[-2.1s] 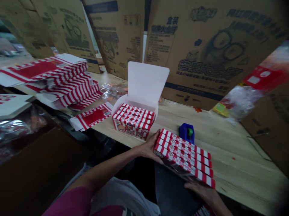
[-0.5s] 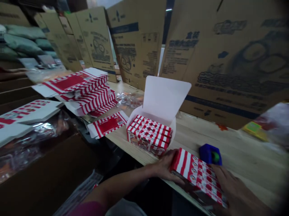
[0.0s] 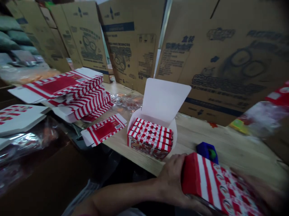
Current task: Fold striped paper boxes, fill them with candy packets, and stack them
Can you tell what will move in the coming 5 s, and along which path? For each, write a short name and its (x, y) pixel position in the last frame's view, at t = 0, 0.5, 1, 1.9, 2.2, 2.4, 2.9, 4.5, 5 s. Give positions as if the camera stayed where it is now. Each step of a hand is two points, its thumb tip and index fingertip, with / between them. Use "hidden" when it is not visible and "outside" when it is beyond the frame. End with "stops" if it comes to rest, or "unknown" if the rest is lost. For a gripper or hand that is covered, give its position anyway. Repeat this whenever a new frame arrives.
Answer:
bunch of small red-and-white striped boxes: (219, 189) (171, 94) (159, 114) (156, 115) (155, 116) (156, 115) (157, 115) (154, 117) (152, 116)
large striped display box with lid: (152, 134) (152, 134) (153, 133) (152, 135) (153, 135) (153, 134) (154, 136) (157, 138) (157, 138)
left hand: outside/(192, 154) (151, 126)/(145, 109) (160, 144)/(152, 128) (160, 147)/(152, 130) (160, 148)/(152, 131) (160, 148)/(152, 132) (158, 149)/(152, 133) (145, 109)/(145, 111) unknown

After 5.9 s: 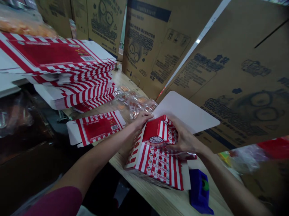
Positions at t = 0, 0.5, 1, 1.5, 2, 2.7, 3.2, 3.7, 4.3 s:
bunch of small red-and-white striped boxes: (165, 136) (167, 136) (172, 136) (172, 137) (172, 138) (172, 138) (172, 140) (173, 141) (173, 145)
large striped display box with lid: (159, 158) (160, 159) (162, 156) (163, 158) (163, 159) (164, 157) (164, 160) (166, 158) (169, 161)
left hand: (156, 116)/(155, 118) (148, 129)/(150, 118) (146, 139)/(149, 122) (146, 140)/(151, 124) (147, 140)/(150, 123) (122, 152)/(123, 157) (134, 157)/(152, 169) (133, 158)/(150, 172) (133, 166)/(141, 185)
right hand: (164, 145)/(165, 115) (166, 151)/(164, 116) (159, 120)/(160, 126) (161, 122)/(158, 125) (160, 127)/(152, 123) (158, 114)/(153, 126) unknown

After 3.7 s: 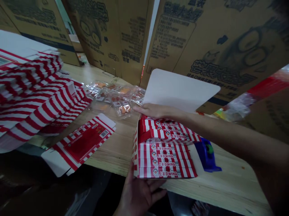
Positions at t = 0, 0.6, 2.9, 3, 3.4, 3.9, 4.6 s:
large striped display box with lid: (166, 150) (170, 152) (164, 151) (162, 151) (163, 150) (165, 154) (168, 159)
left hand: (134, 161)/(156, 167) (137, 169)/(150, 184) (146, 136)/(141, 123) (146, 138)/(141, 124) (145, 133)/(144, 126) (147, 132)/(148, 122) (162, 181)/(163, 152)
right hand: (133, 109)/(138, 117) (144, 145)/(141, 121) (184, 143)/(178, 129) (184, 143)/(178, 129) (184, 142)/(177, 129) (188, 142)/(182, 132) (182, 187)/(175, 154)

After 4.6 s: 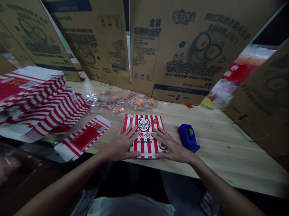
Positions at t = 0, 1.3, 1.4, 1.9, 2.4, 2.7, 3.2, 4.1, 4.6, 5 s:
large striped display box with lid: (144, 137) (144, 137) (144, 137) (143, 137) (142, 133) (142, 128) (141, 127) (142, 129) stops
left hand: (139, 152)/(142, 133) (128, 150)/(136, 140) (129, 150)/(135, 139) (126, 154)/(134, 143) (134, 147)/(140, 143) (133, 141)/(141, 137) (135, 141)/(142, 138) (136, 141)/(143, 137) (135, 142)/(142, 137) (135, 141)/(140, 136)
right hand: (154, 154)/(150, 133) (160, 151)/(152, 139) (162, 151)/(153, 139) (160, 156)/(153, 146) (157, 150)/(151, 143) (155, 143)/(150, 137) (199, 143)/(198, 147) (197, 151)/(197, 155) (156, 146)/(159, 150) (140, 139)/(143, 138)

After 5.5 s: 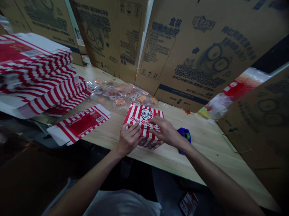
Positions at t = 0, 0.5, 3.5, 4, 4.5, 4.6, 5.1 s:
small red carton with striped edges: (80, 124) (80, 124) (80, 124) (80, 124) (90, 126) (92, 126) (98, 133)
left hand: (144, 136)/(144, 132) (142, 135)/(144, 131) outside (112, 159)/(119, 146) unknown
right hand: (150, 130)/(147, 127) (149, 146)/(144, 136) unknown

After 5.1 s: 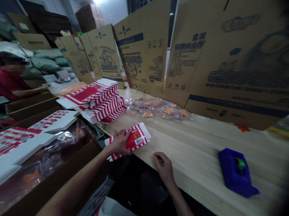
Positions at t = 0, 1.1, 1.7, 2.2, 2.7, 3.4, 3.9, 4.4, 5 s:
small red carton with striped edges: (129, 140) (162, 157) (162, 168) (152, 195) (151, 198) (150, 205) (150, 207) (150, 208) (149, 185)
left hand: (130, 154)/(131, 130) (149, 155)/(150, 153) (149, 167)/(151, 169) (150, 161)/(151, 150) (149, 157)/(148, 159) (149, 164)/(150, 162) (149, 164)/(151, 163) (150, 167)/(149, 169) (154, 156)/(152, 150)
right hand: (155, 156)/(154, 156) (169, 155)/(170, 151) (171, 161)/(172, 157) (168, 183)/(173, 170) (173, 172)/(171, 169) (171, 178)/(171, 177) (168, 178)/(171, 175) (170, 181)/(171, 181) (249, 184)/(249, 184)

